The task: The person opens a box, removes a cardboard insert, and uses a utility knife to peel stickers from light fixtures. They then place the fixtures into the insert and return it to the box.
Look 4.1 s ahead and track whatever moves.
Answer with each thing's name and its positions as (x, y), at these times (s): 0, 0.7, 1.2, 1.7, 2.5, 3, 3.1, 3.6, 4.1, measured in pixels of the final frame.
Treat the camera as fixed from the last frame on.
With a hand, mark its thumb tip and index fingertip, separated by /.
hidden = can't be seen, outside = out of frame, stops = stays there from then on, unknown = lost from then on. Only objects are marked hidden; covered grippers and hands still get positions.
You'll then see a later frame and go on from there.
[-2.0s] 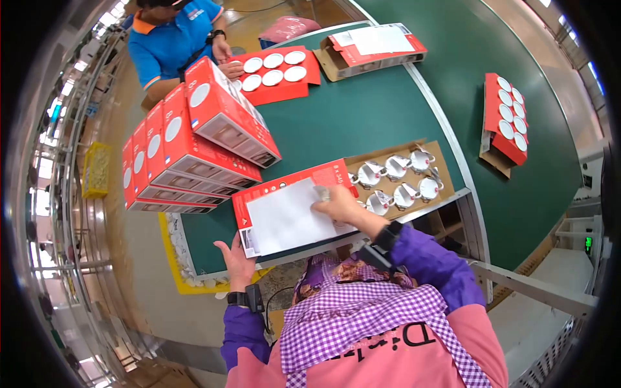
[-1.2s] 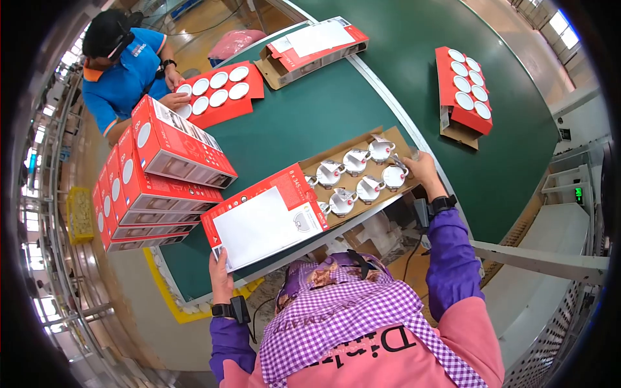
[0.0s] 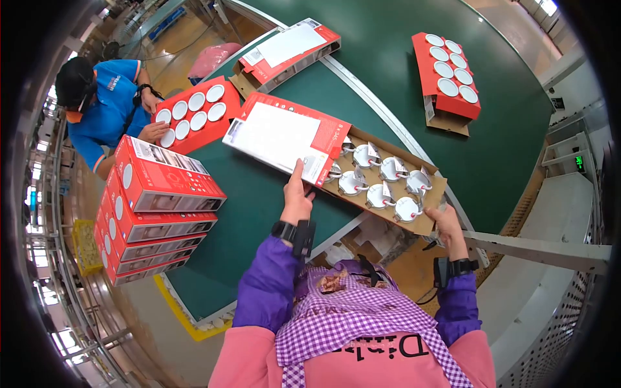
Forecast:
red product box with white sheet: (286, 138) (280, 129) (295, 144) (295, 144) (295, 144) (325, 187) (319, 194) (329, 261) (285, 256)
cardboard insert with eight light fixtures: (380, 180) (371, 193) (390, 209) (436, 223) (293, 131) (294, 132) (293, 136) (296, 191) (290, 180)
metal utility knife: (441, 207) (440, 230) (459, 252) (502, 282) (365, 163) (372, 132) (369, 139) (370, 203) (294, 110)
left hand: (299, 158)/(303, 164) (282, 154)/(286, 159) (357, 216)/(360, 213) (397, 244)/(398, 230) (260, 138)/(258, 133) (272, 157)/(271, 153) (271, 161)/(276, 155) (267, 216)/(268, 210) (283, 155)/(268, 127)
right hand: (426, 210)/(425, 202) (423, 231)/(423, 225) (443, 251)/(445, 240) (486, 278)/(492, 265) (347, 167)/(349, 171) (355, 112)/(350, 120) (352, 124)/(346, 134) (355, 195)/(347, 197) (284, 118)/(286, 111)

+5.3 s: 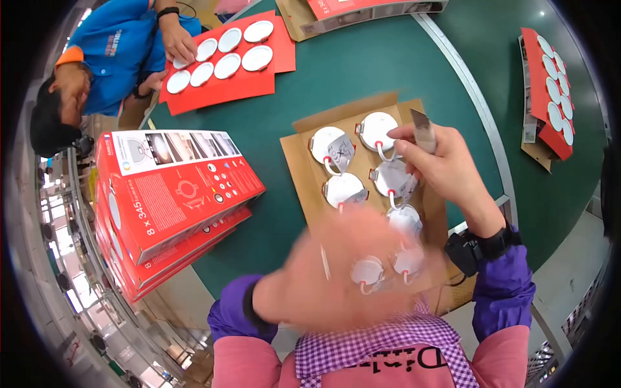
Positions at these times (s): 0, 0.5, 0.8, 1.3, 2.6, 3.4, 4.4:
metal utility knife: (423, 132) (354, 139) (350, 136) (355, 149) (357, 167) (428, 132) (428, 160)
left hand: (391, 296)/(398, 247) (339, 179)/(321, 122) (340, 180)/(320, 126) (342, 181)/(320, 127) (336, 176)/(325, 135) (349, 173)/(331, 129) (346, 221)/(327, 189)
right hand: (401, 153)/(394, 146) (362, 142)/(352, 136) (360, 143)/(352, 137) (367, 145)/(355, 140) (361, 155)/(347, 144) (420, 130)/(401, 111) (412, 164)/(415, 163)

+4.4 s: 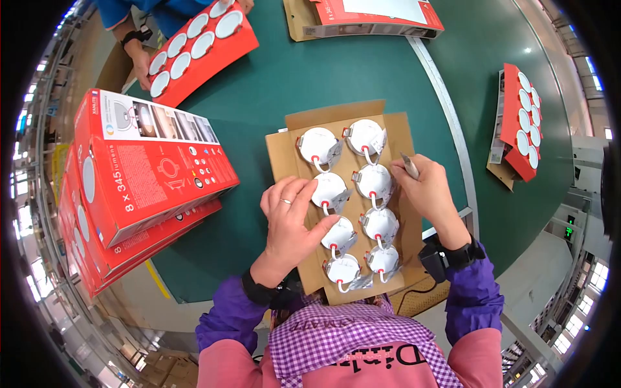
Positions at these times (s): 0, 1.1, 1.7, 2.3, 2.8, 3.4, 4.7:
metal utility knife: (410, 167) (406, 159) (348, 155) (389, 152) (414, 207) (410, 199) (407, 203)
left hand: (330, 218)/(316, 184) (334, 220)/(316, 183) (335, 220)/(315, 182) (334, 221)/(316, 183) (339, 257)/(333, 234) (370, 241)/(372, 218) (340, 261)/(332, 226)
right hand: (396, 168)/(398, 168) (381, 167)/(382, 168) (332, 175)/(338, 177) (364, 159)/(364, 161) (399, 214)/(398, 215) (388, 208)/(390, 209) (387, 214)/(386, 213)

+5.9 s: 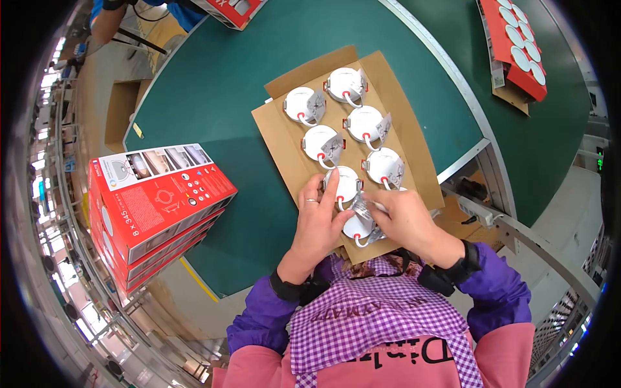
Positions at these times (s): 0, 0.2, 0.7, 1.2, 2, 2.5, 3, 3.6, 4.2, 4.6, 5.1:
metal utility knife: (376, 206) (378, 210) (391, 207) (405, 204) (430, 208) (420, 202) (417, 202) (422, 193) (420, 203) (431, 190) (424, 183)
left hand: (350, 215)/(338, 174) (347, 215)/(338, 172) (343, 214)/(338, 171) (347, 216)/(335, 174) (379, 241)/(377, 208) (403, 240)/(394, 202) (407, 230)/(392, 195) (411, 233)/(403, 195) (408, 228)/(404, 190) (410, 231)/(399, 189) (366, 251)/(351, 220)
right hand: (374, 206)/(367, 193) (374, 216)/(367, 203) (359, 202)/(363, 193) (406, 205)/(405, 186) (426, 218)/(421, 199) (422, 204)/(424, 202) (423, 204)/(424, 197) (418, 196)/(418, 192) (422, 204)/(422, 197) (416, 192)/(417, 186) (403, 192)/(408, 185)

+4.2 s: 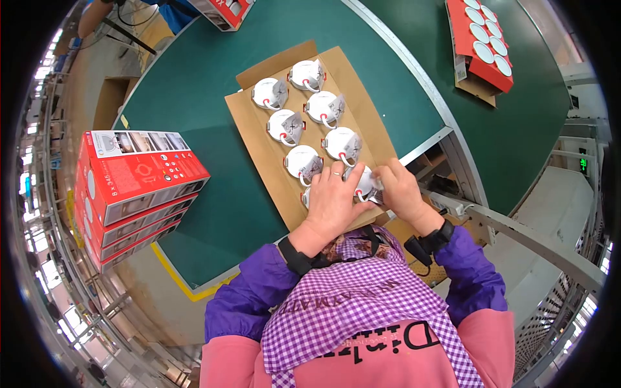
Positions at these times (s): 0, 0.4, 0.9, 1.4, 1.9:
metal utility knife: (377, 180) (388, 167) (382, 162) (382, 158) (410, 150)
left hand: (367, 204)/(360, 166) (368, 206)/(352, 162) (325, 226)/(308, 192) (326, 224)/(308, 191) (292, 182)/(279, 163)
right hand: (380, 181)/(379, 174) (373, 169)/(374, 165) (361, 170)/(366, 165) (361, 171)/(365, 168) (394, 148)/(397, 147)

